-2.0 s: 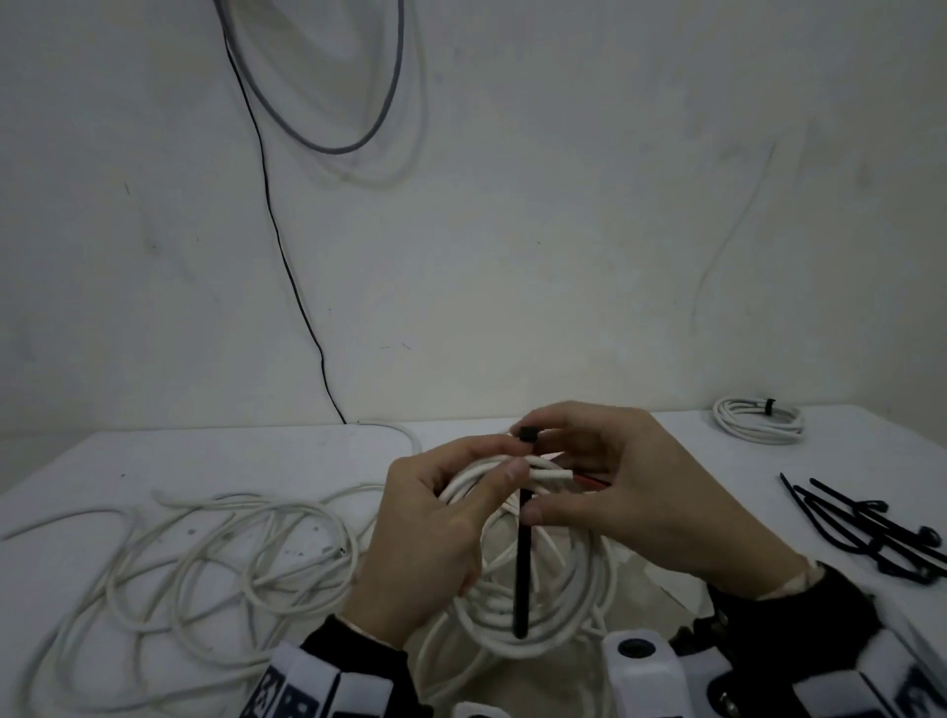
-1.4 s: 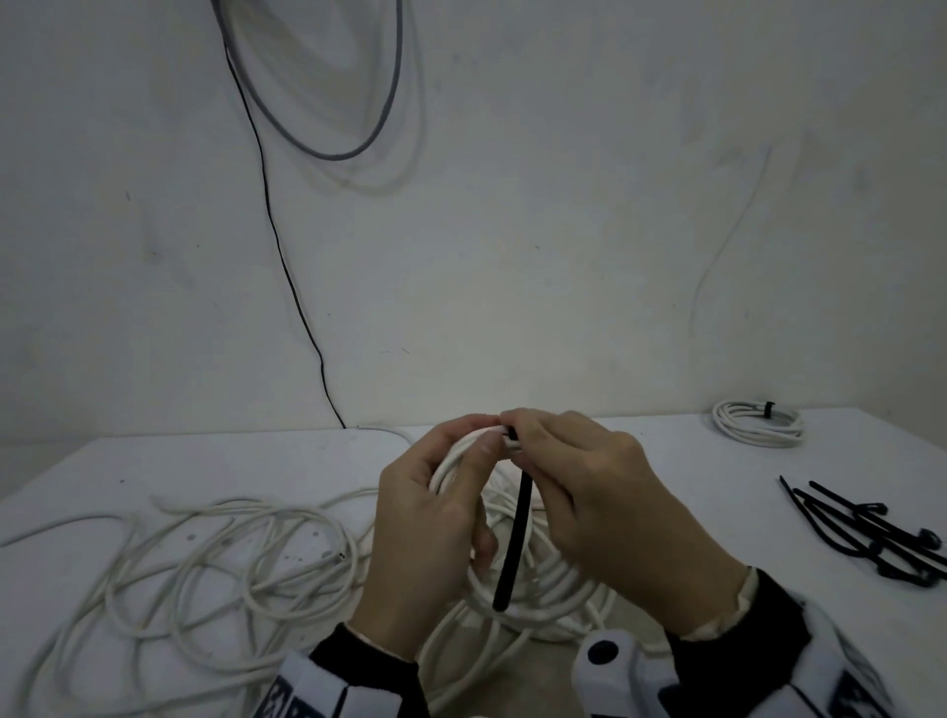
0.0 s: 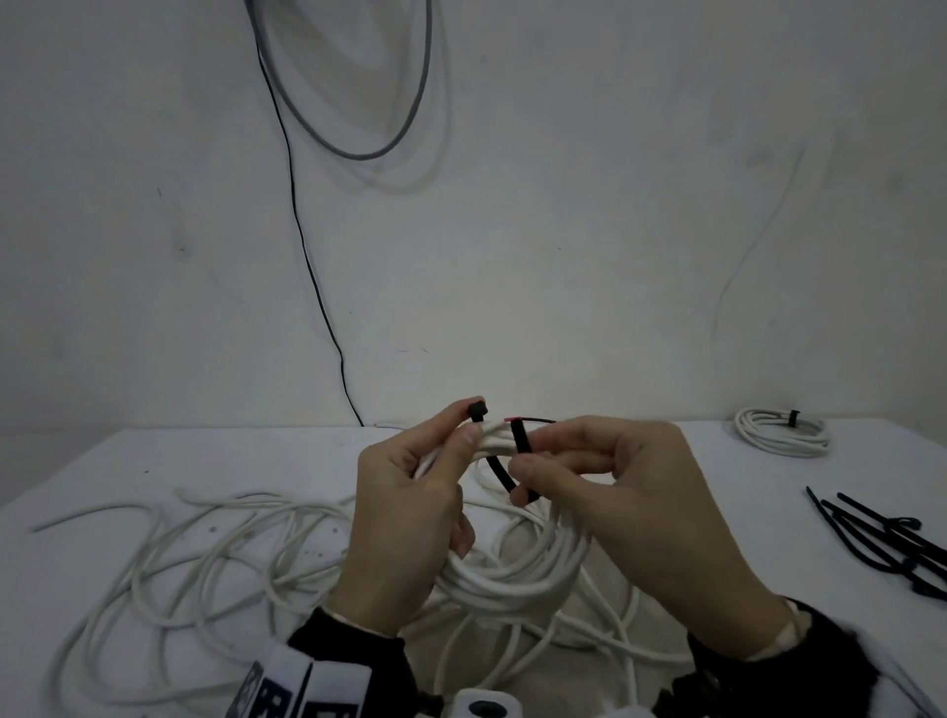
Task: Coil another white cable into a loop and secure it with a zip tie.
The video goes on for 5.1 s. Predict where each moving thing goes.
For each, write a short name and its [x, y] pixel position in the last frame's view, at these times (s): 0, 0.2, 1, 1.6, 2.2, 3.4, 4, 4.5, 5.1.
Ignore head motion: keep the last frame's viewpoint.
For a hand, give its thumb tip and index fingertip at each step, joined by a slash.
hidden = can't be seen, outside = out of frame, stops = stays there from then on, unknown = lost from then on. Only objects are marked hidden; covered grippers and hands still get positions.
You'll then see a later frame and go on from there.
white cable with red and black wire tips: [511, 540] [520, 547] [554, 568] [577, 622] [570, 627] [588, 584] [573, 561] [606, 587] [497, 495]
black zip tie: [515, 452] [520, 451] [554, 472] [588, 532] [582, 495] [613, 455] [588, 485] [515, 431] [442, 378]
left hand: [469, 425]/[485, 401] [485, 427]/[506, 408] [539, 443]/[564, 425] [577, 501]/[605, 451] [574, 496]/[598, 444] [595, 487]/[611, 490] [591, 498]/[596, 496] [617, 517]/[629, 493] [429, 395]/[442, 367]
right hand: [513, 458]/[518, 468] [514, 460]/[522, 476] [533, 444]/[541, 468] [577, 467]/[586, 495] [576, 423]/[585, 457] [592, 415]/[603, 442] [642, 340]/[632, 417] [681, 394]/[760, 462] [504, 475]/[495, 458]

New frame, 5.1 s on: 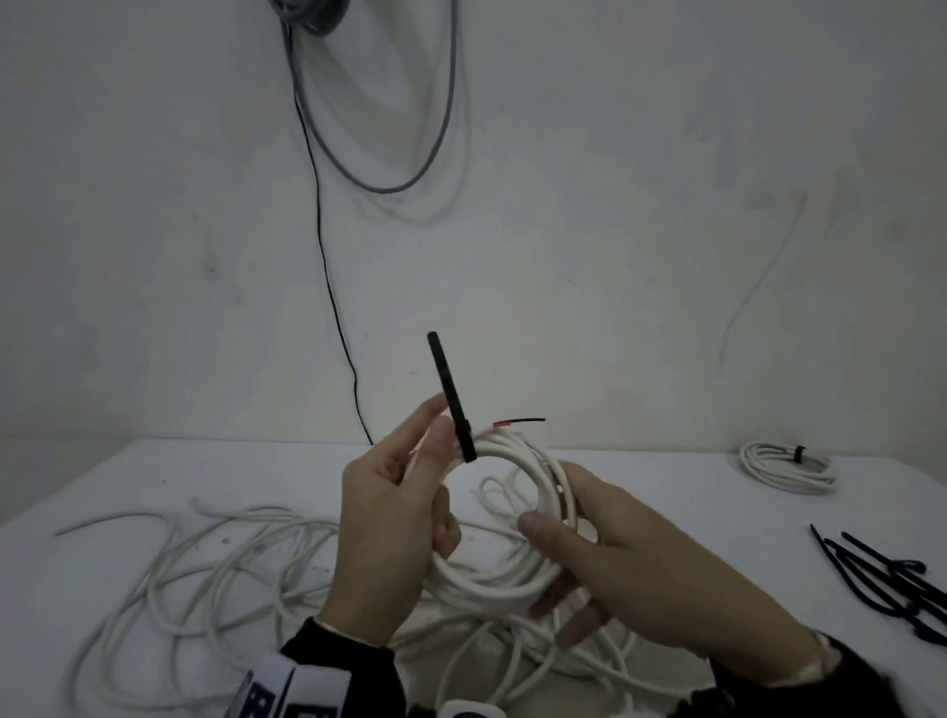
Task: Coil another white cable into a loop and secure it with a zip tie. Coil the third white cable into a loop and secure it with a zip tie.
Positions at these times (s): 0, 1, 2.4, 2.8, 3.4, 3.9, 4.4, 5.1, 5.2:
white cable with red and black wire tips: [503, 521] hidden hidden [800, 463] stops
black zip tie: [456, 407] hidden hidden [834, 448] stops
white cable: hidden hidden hidden hidden [297, 667] [359, 431] [436, 294] [226, 512] [178, 639]

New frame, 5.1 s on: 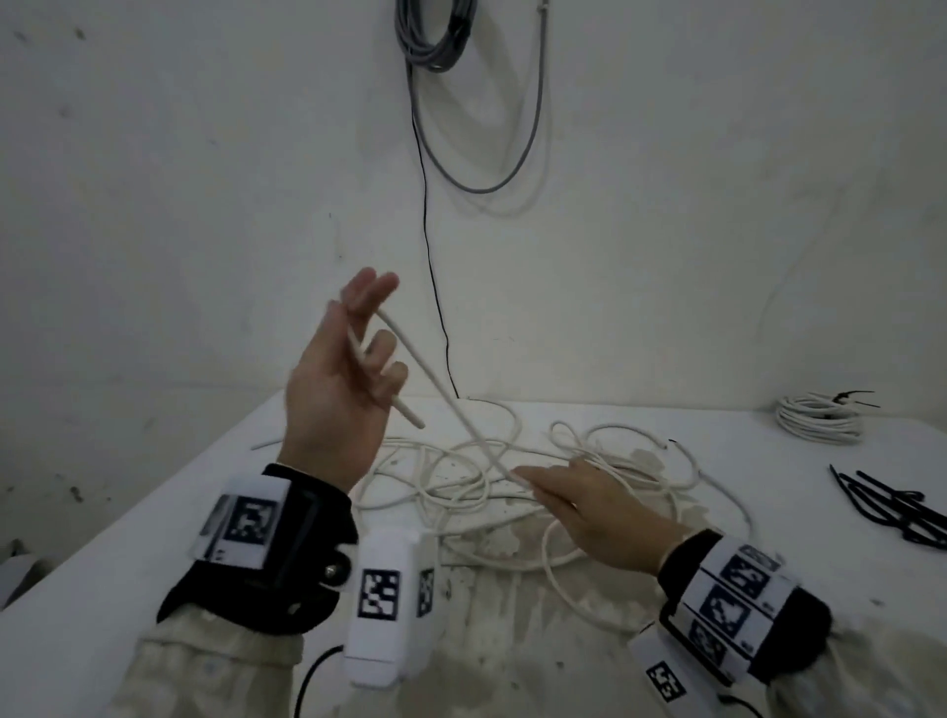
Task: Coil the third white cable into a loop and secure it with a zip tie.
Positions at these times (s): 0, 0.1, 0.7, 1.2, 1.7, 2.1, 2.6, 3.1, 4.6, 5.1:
white cable: [451, 400] [440, 458] [502, 485] [527, 429] [501, 434] [433, 382] [374, 336] [373, 327] [390, 386] [392, 357]
left hand: [345, 298]/[376, 275] [409, 320]/[424, 289] [491, 407]/[522, 438] [474, 382]/[516, 420] [449, 386]/[497, 384] [396, 350]/[447, 340] [310, 296]/[354, 276] [418, 333]/[427, 289] [339, 319]/[374, 347] [337, 314]/[401, 306]
right hand: [529, 482]/[501, 471] [511, 499]/[479, 486] [508, 424]/[523, 456] [554, 367]/[567, 415] [547, 378]/[537, 430] [553, 431]/[541, 450] [511, 442]/[487, 434] [437, 433]/[410, 428] [563, 374]/[539, 368] [506, 449]/[484, 403]

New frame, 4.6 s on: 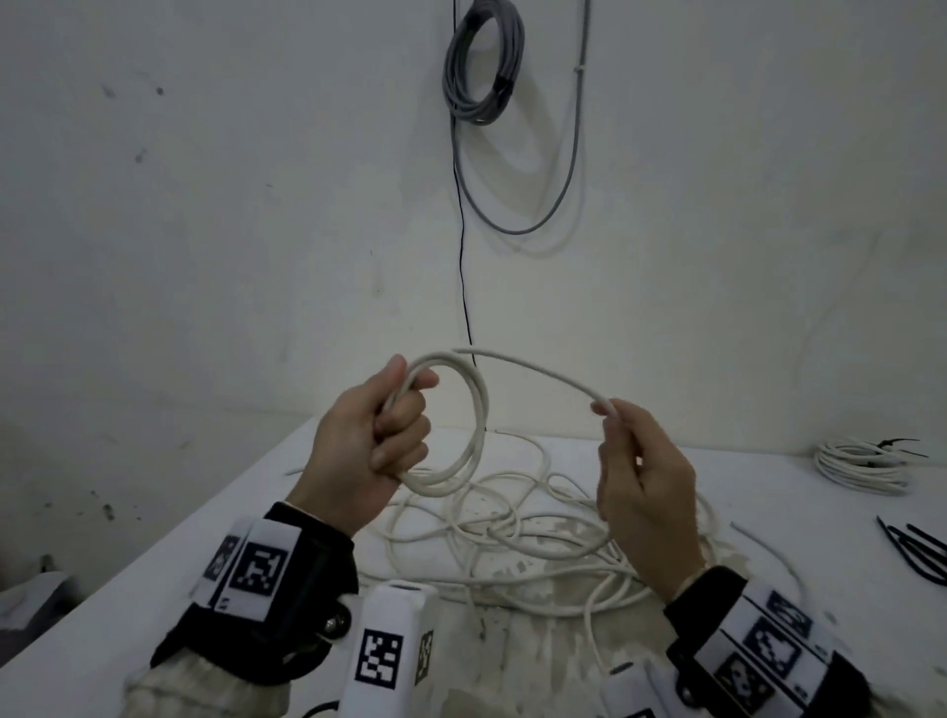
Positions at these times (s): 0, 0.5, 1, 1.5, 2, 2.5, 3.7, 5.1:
white cable: [441, 422] [442, 394] [433, 419] [424, 366] [421, 377] [436, 385] [589, 539] [577, 489]
left hand: [397, 358]/[430, 385] [394, 352]/[456, 347] [390, 354]/[450, 361] [385, 325]/[452, 314] [411, 333]/[439, 314] [467, 359]/[502, 349] [584, 459]/[622, 488] [531, 419]/[557, 470]
right hand: [608, 416]/[584, 409] [549, 488]/[528, 441] [602, 470]/[594, 423] [541, 524]/[538, 511] [480, 624]/[442, 531] [537, 553]/[505, 531] [588, 442]/[594, 488] [612, 443]/[594, 395]

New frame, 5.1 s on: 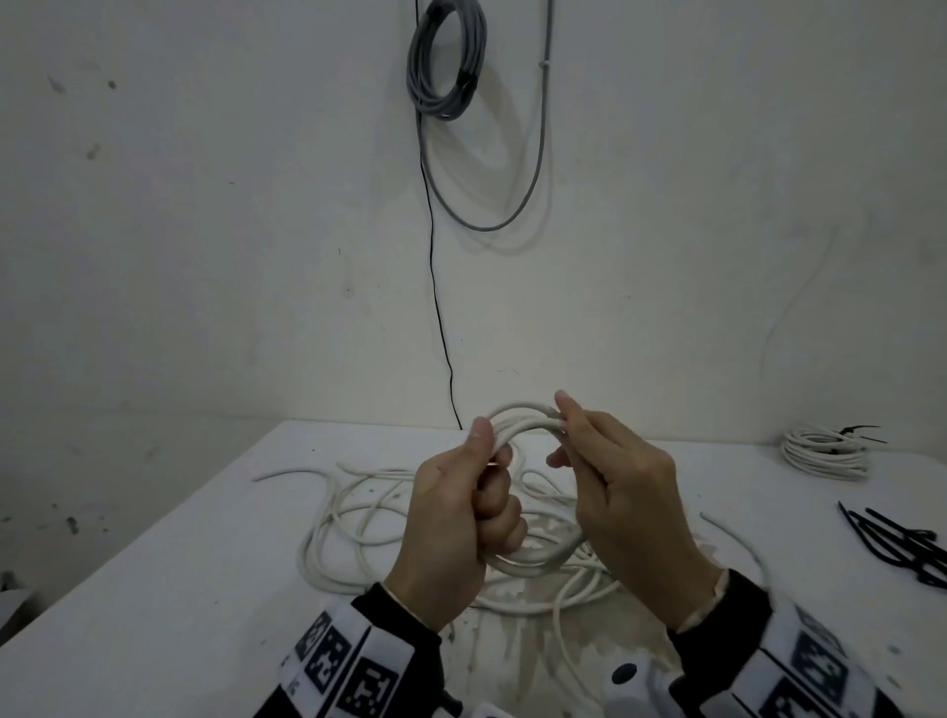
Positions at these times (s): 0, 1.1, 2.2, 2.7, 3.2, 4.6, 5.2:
white cable: [533, 489] [559, 498] [613, 543] [674, 546] [800, 570] [563, 501] [555, 494]
black zip tie: hidden hidden hidden hidden [943, 561] [550, 467] [556, 478]
left hand: [484, 419]/[510, 470] [518, 424]/[544, 414] [584, 463]/[607, 440] [652, 460]/[673, 457] [776, 490]/[798, 499] [552, 437]/[566, 439] [545, 439]/[561, 439]
right hand: [570, 440]/[551, 392] [567, 425]/[549, 416] [596, 446]/[643, 498] [683, 454]/[655, 484] outside/[946, 568] [574, 437]/[576, 428] [563, 434]/[563, 424]

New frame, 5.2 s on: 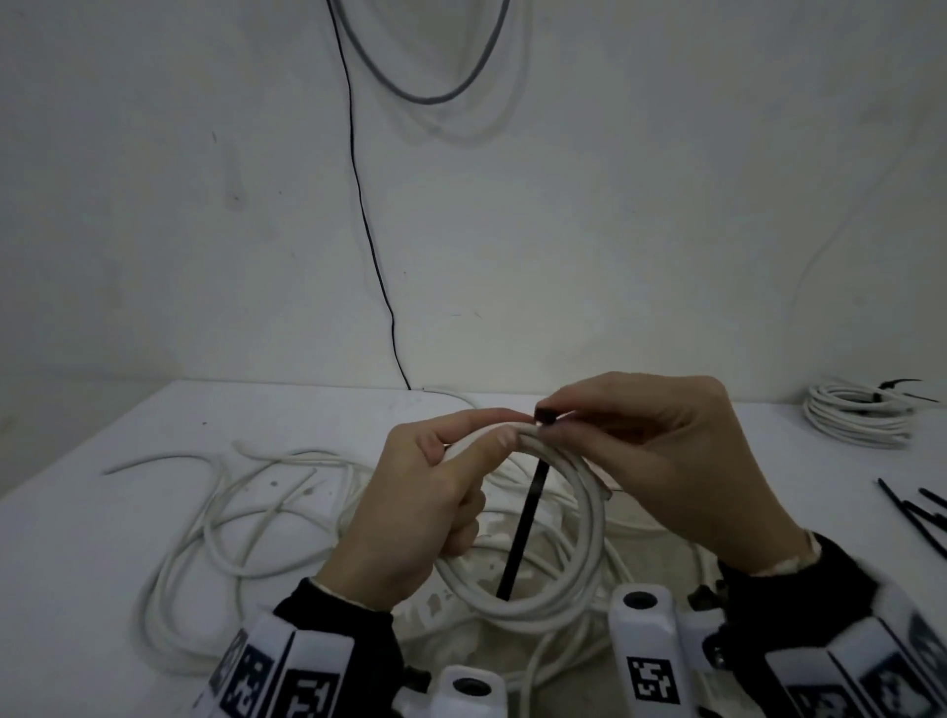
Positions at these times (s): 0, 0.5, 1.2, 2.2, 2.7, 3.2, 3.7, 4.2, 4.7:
white cable: [525, 530] [542, 533] [552, 523] [502, 496] [508, 499] [518, 508] [527, 514] [532, 513] [525, 505]
black zip tie: [528, 506] [561, 499] [544, 452] [498, 441] [523, 444] [528, 437] [542, 443] [553, 436] [546, 419]
left hand: [510, 433]/[538, 432] [528, 442]/[558, 434] [519, 435]/[548, 407] [465, 404]/[499, 397] [481, 405]/[519, 392] [505, 408]/[550, 395] [514, 416]/[551, 398] [513, 416]/[565, 398] [521, 413]/[540, 384]
right hand: [542, 427]/[542, 409] [569, 404]/[560, 393] [532, 429]/[501, 395] [513, 463]/[491, 388] [532, 434]/[514, 476] [524, 454]/[519, 497] [540, 460]/[533, 504] [562, 457]/[554, 460] [562, 413]/[569, 472]

